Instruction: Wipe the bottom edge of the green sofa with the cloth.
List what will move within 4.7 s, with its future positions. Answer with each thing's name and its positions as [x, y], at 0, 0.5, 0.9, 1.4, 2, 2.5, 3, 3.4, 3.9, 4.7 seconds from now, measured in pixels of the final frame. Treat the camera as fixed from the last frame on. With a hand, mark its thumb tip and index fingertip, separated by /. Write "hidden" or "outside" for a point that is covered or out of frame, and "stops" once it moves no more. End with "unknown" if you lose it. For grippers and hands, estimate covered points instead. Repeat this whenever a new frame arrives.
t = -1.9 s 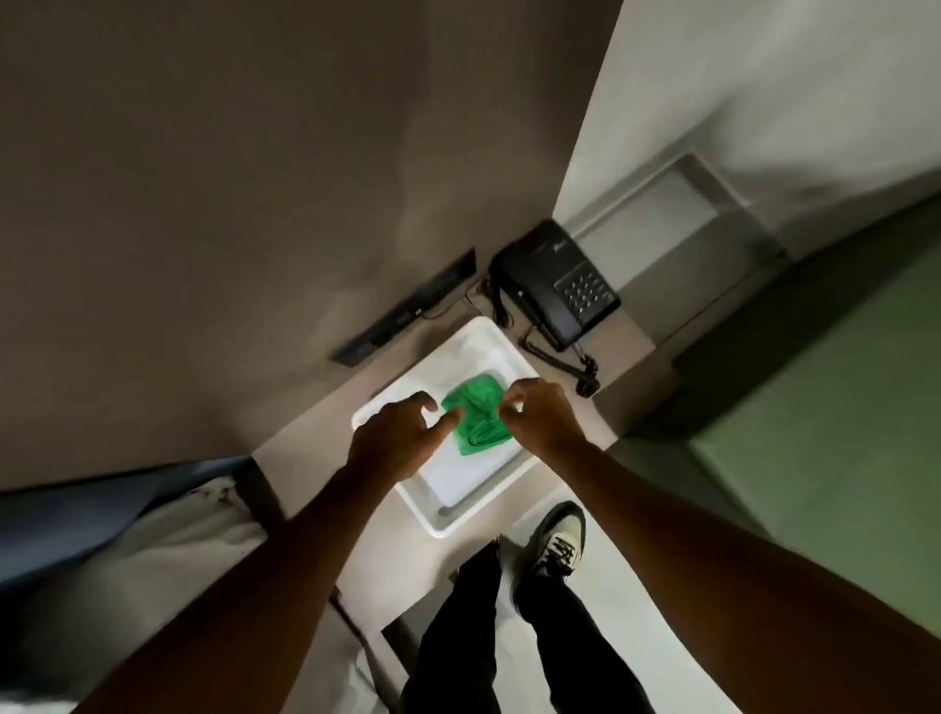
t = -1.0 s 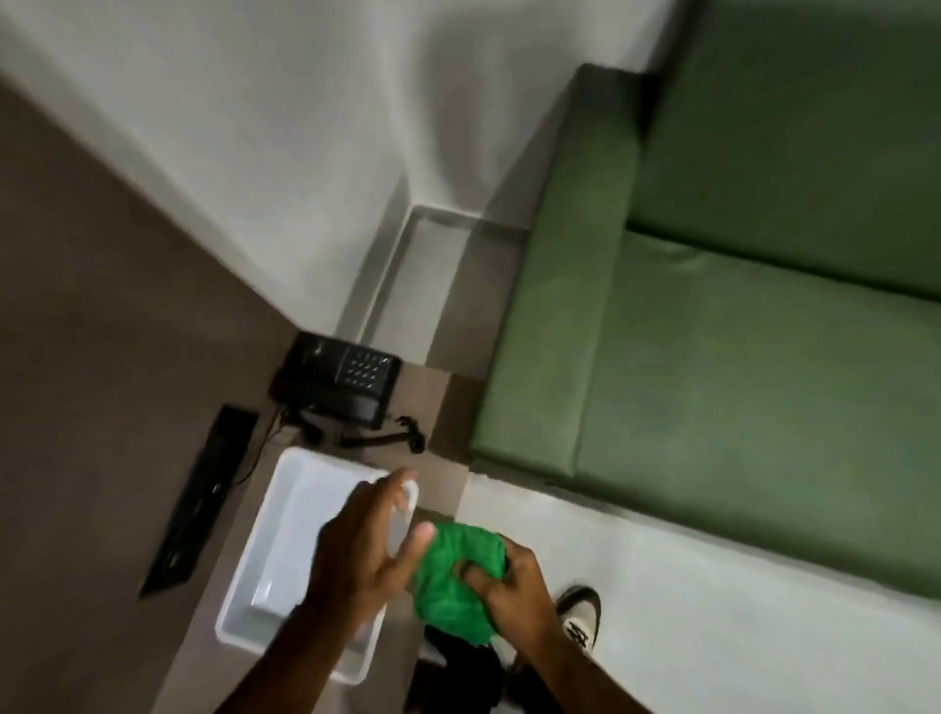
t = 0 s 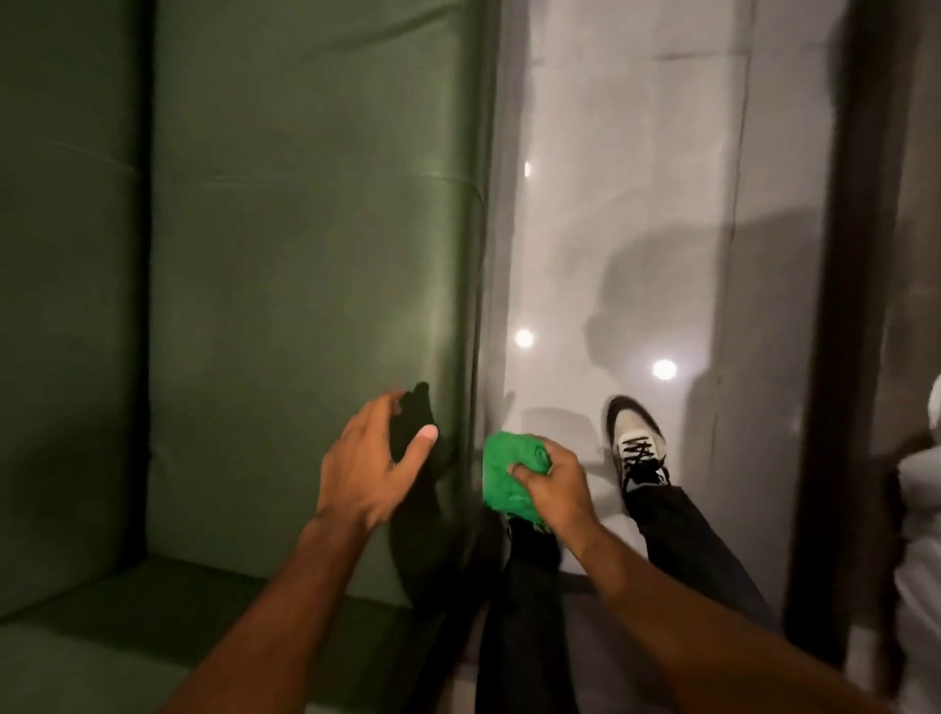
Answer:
green cloth: [513, 474] [512, 474] [490, 446] [494, 416] [493, 400] [496, 386] [500, 347] [496, 289] [499, 258] [507, 254]
left hand: [427, 423]/[401, 396] [443, 431]/[418, 392] [452, 415]/[423, 368] [453, 408]/[424, 369] [449, 390]/[422, 360] [466, 324]/[451, 264] [460, 320]/[449, 262] [462, 314]/[451, 257] [466, 288]/[454, 221] [476, 216]/[474, 140]
right hand: [512, 475]/[517, 451] [502, 479]/[522, 458] [465, 448]/[485, 429] [471, 424]/[491, 401] [473, 409]/[489, 389] [477, 396]/[494, 376] [482, 357]/[501, 341] [477, 310]/[498, 284] [475, 281]/[493, 252] [486, 264]/[500, 248]

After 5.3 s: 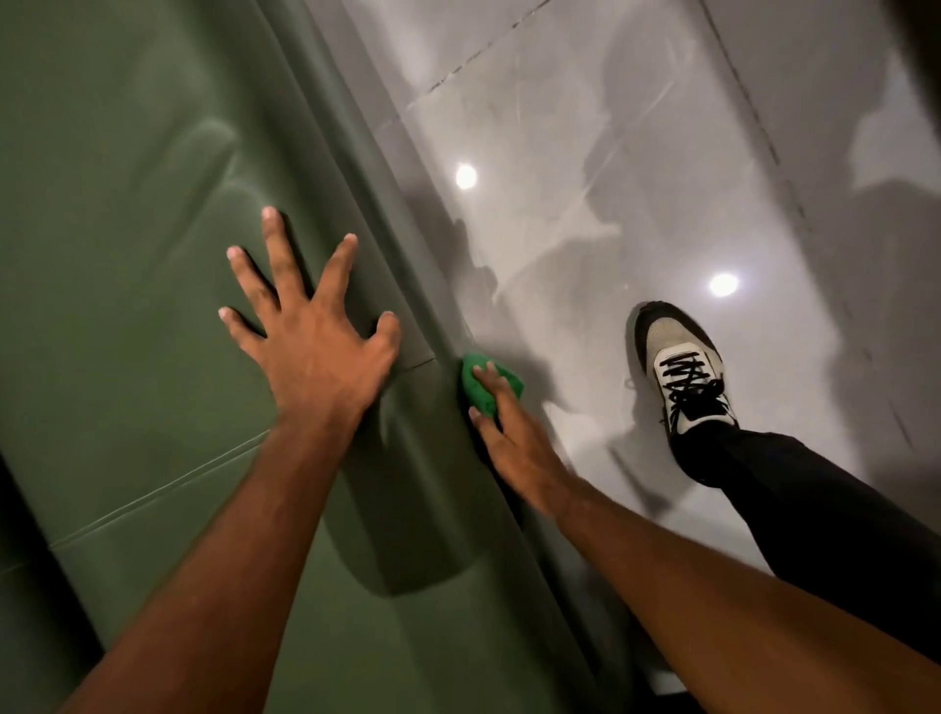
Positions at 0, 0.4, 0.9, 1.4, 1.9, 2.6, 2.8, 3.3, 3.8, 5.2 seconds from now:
green cloth: [487, 384] [496, 364] [489, 350] [463, 303] [432, 273] [410, 203] [439, 255] [387, 162] [356, 101] [325, 52]
left hand: [390, 320]/[350, 241] [370, 279]/[338, 214] [366, 275]/[334, 213] [372, 266]/[317, 207] [367, 276]/[334, 212] [350, 237]/[301, 153] [331, 199]/[280, 107] [281, 106]/[215, 0] [254, 49]/outside outside
right hand: [471, 410]/[474, 367] [470, 375]/[484, 348] [478, 348]/[482, 343] [453, 312]/[464, 298] [416, 300]/[423, 263] [395, 222]/[402, 190] [423, 272]/[435, 250] [376, 174]/[386, 152] [339, 119]/[352, 92] [309, 80]/[309, 36]

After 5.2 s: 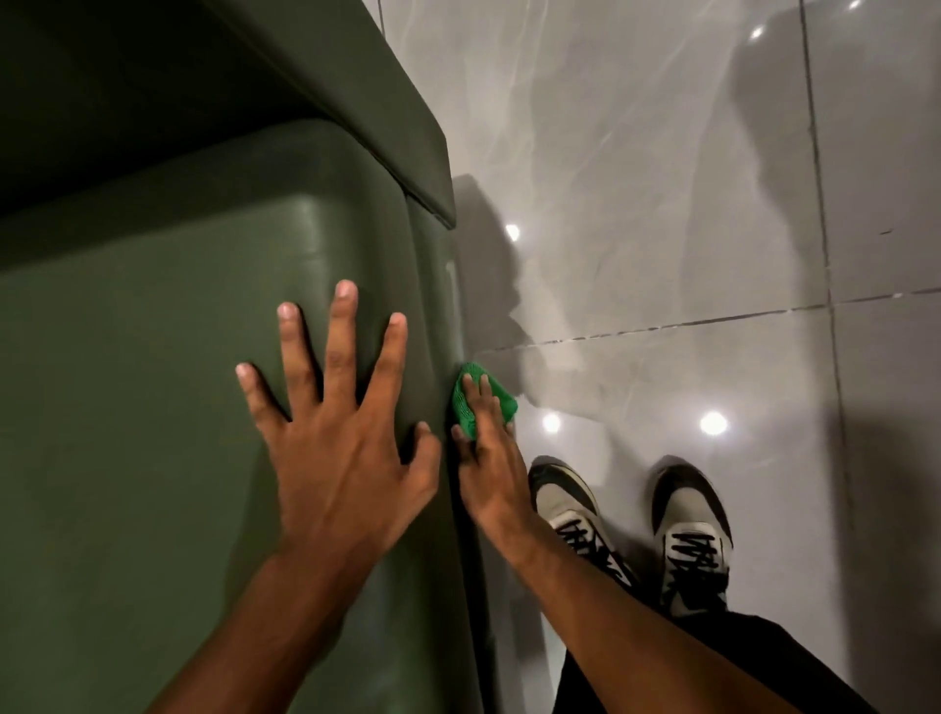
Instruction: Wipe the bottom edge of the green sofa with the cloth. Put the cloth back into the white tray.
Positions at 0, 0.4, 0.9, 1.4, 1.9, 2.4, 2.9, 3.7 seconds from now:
green cloth: [479, 399] [483, 382] [480, 365] [476, 346] [477, 316] [464, 282] [523, 389] hidden
left hand: [418, 433]/[387, 322] [415, 435]/[385, 322] [396, 346]/[329, 217] [390, 271]/[313, 140] [387, 265]/[297, 132] [392, 273]/[311, 140] [281, 505]/[204, 432] outside
right hand: [453, 426]/[467, 372] [466, 401]/[483, 364] [470, 383]/[480, 351] [463, 369]/[471, 330] [459, 333]/[473, 299] [453, 296]/[469, 267] [522, 357]/[512, 367] unknown

